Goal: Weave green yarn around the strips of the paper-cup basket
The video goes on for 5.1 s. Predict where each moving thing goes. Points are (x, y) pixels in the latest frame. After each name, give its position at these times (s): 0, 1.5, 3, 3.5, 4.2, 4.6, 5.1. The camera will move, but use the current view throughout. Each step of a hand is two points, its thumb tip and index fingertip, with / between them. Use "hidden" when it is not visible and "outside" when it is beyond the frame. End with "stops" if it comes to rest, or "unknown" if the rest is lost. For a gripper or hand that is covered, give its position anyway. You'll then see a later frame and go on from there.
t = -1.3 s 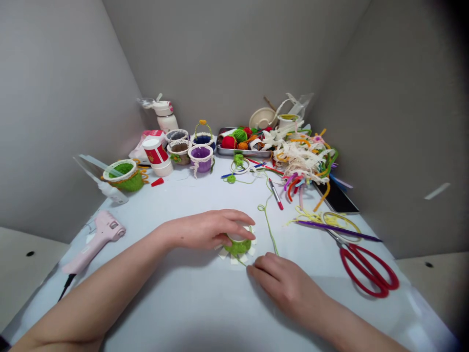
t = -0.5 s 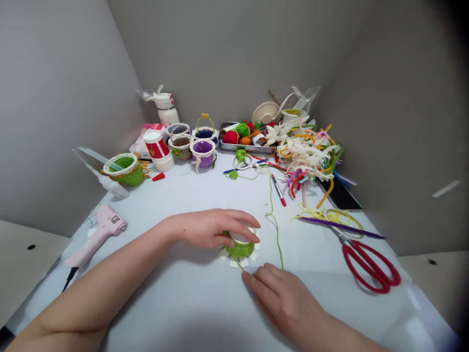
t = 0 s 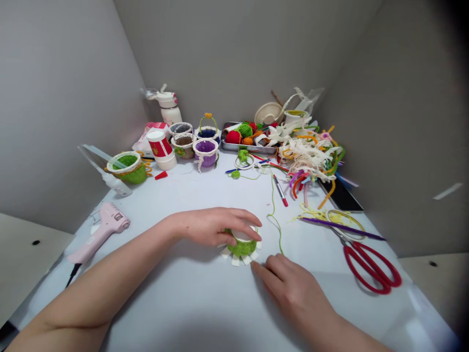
paper-cup basket with white strips and green weaving: (241, 247) (240, 232) (231, 242) (230, 243) (229, 242) (237, 236) (242, 233)
green yarn strand: (280, 240) (271, 278) stops
left hand: (235, 240)/(266, 245) (243, 254)/(252, 203) (221, 233)/(223, 229) (216, 217)/(231, 206) (223, 221)/(234, 206) (235, 259)/(239, 194) (238, 251)/(241, 193)
right hand: (266, 273)/(255, 269) (252, 237)/(248, 202) (232, 236)/(223, 232) (233, 236)/(223, 232) (232, 235)/(223, 232) (236, 250)/(227, 216) (242, 259)/(247, 207)

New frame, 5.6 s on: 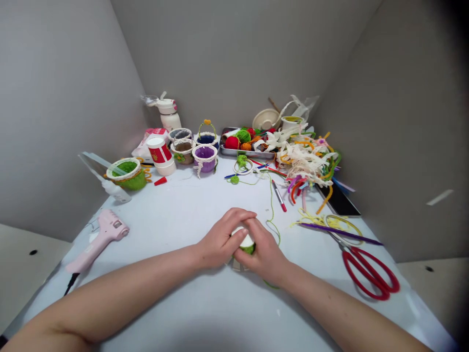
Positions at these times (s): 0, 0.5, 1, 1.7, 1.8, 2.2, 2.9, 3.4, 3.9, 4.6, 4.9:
paper-cup basket with white strips and green weaving: (245, 244) (245, 244) (245, 245) (244, 244) (244, 244) (245, 247) (246, 249) (246, 250) (246, 250) (237, 240) (236, 212)
left hand: (247, 232)/(258, 217) (244, 232)/(257, 219) (243, 234)/(256, 220) (242, 234)/(255, 221) (243, 234)/(256, 221) (245, 237)/(255, 213) (246, 240)/(258, 218) (245, 240)/(259, 218) (245, 240)/(259, 219) (249, 252)/(251, 213) (236, 211)/(232, 193)
right hand: (237, 246)/(234, 223) (237, 248)/(233, 225) (237, 248)/(234, 229) (237, 247)/(235, 232) (237, 248)/(235, 231) (238, 251)/(232, 221) (238, 256)/(235, 231) (238, 256)/(234, 230) (237, 256)/(234, 232) (252, 260)/(253, 209) (285, 222)/(286, 198)

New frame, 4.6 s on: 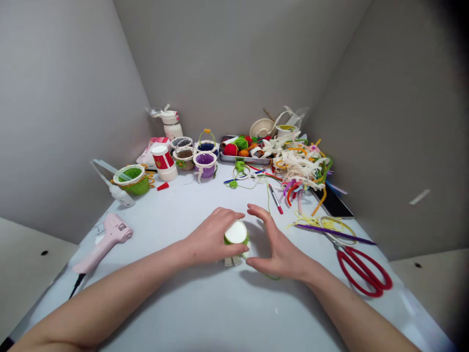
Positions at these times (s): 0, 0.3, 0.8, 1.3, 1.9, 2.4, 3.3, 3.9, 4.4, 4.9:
paper-cup basket with white strips and green weaving: (236, 240) (234, 213) (251, 209) (258, 213) (249, 202) (245, 202) (262, 217) (278, 240) (270, 233) (270, 257)
green yarn strand: (273, 278) (273, 278) (275, 240) (276, 222) (281, 205) (284, 200) (278, 201) (277, 208) (293, 213) (286, 222)
left hand: (247, 251)/(249, 214) (234, 211)/(231, 196) (241, 192)/(253, 196) (249, 216)/(249, 198) (241, 204)/(241, 193) (233, 196)/(243, 198) (249, 229)/(260, 204) (272, 235)/(278, 220) (257, 221)/(267, 212) (261, 233)/(270, 235)
right hand: (250, 258)/(250, 210) (279, 221)/(280, 199) (271, 217)/(270, 211) (275, 215)/(270, 215) (291, 208)/(289, 208) (301, 203)/(297, 200) (285, 207)/(280, 199) (280, 213)/(277, 202) (306, 201)/(308, 194) (300, 210)/(302, 203)

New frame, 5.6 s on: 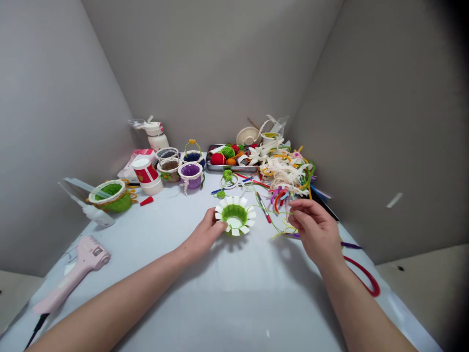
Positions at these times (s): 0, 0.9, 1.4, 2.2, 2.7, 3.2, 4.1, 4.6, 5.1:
paper-cup basket with white strips and green weaving: (234, 216) (231, 229) (233, 238) (236, 237) (237, 237) (236, 237) (233, 235) stops
green yarn strand: (275, 208) (269, 249) (253, 223) (259, 227) (261, 233) (259, 236) (255, 237) (254, 229) (257, 240)
left hand: (225, 221)/(226, 210) (238, 218)/(236, 215) (232, 223)/(232, 224) (233, 223)/(233, 222) (231, 224)/(231, 222) (238, 227)/(237, 223) (244, 225)/(241, 223) (245, 224)/(237, 222) (243, 223)/(238, 221)
right hand: (293, 210)/(291, 205) (270, 217)/(263, 213) (259, 221)/(259, 224) (264, 229)/(263, 232) (264, 239)/(261, 245) (256, 241)/(254, 249) (258, 237)/(255, 244) (264, 234)/(258, 236) (263, 245)/(262, 255)

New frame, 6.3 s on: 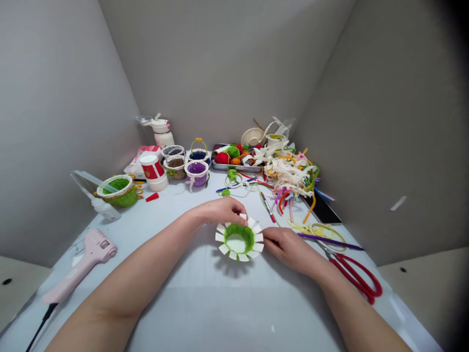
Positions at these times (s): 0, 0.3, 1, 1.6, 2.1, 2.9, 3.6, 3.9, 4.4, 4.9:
paper-cup basket with white strips and green weaving: (239, 239) (242, 243) (244, 242) (245, 242) (245, 242) (246, 243) (251, 242) stops
green yarn strand: (262, 236) (263, 235) (262, 223) (263, 234) (267, 242) (265, 232) (265, 224) (266, 224) (269, 225) (261, 237)
left hand: (247, 225)/(244, 224) (244, 225)/(242, 224) (253, 224)/(249, 225) (254, 224)/(250, 226) (253, 225)/(249, 226) (255, 228)/(252, 227) (254, 225)/(251, 224) (260, 229)/(259, 225) (260, 227)/(256, 225) (258, 226)/(256, 225)
right hand: (264, 240)/(260, 248) (266, 240)/(263, 250) (272, 225)/(266, 226) (270, 234)/(264, 237) (269, 242)/(268, 252) (265, 237)/(259, 242) (264, 237)/(260, 241) (264, 236)/(264, 243) (275, 224)/(272, 227) (266, 238)/(270, 248)

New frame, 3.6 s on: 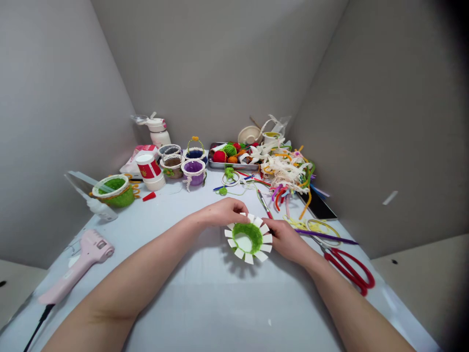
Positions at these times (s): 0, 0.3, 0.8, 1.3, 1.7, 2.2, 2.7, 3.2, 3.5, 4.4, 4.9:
paper-cup basket with white strips and green weaving: (248, 239) (248, 239) (250, 239) (249, 240) (249, 242) (251, 241) (250, 242) (251, 245) stops
green yarn strand: (262, 221) (263, 221) (266, 221) (257, 234) (254, 235) (267, 227) (263, 225) (257, 220) (259, 221) (254, 201) (254, 200)
left hand: (251, 222)/(248, 221) (256, 226)/(255, 222) (256, 224)/(252, 222) (254, 223)/(253, 222) (254, 227)/(254, 225) (257, 228)/(255, 225) (253, 226)/(254, 226) (257, 229)/(255, 227) (257, 228)/(254, 226) (254, 227)/(254, 227) (257, 232)/(255, 230)
right hand: (261, 234)/(257, 238) (261, 233)/(261, 239) (271, 220)/(268, 224) (263, 234)/(266, 244) (258, 236)/(262, 244) (277, 227)/(274, 231) (263, 236)/(261, 242) (261, 238)/(256, 239) (263, 234)/(259, 237) (261, 241)/(264, 251) (263, 245)/(263, 252)

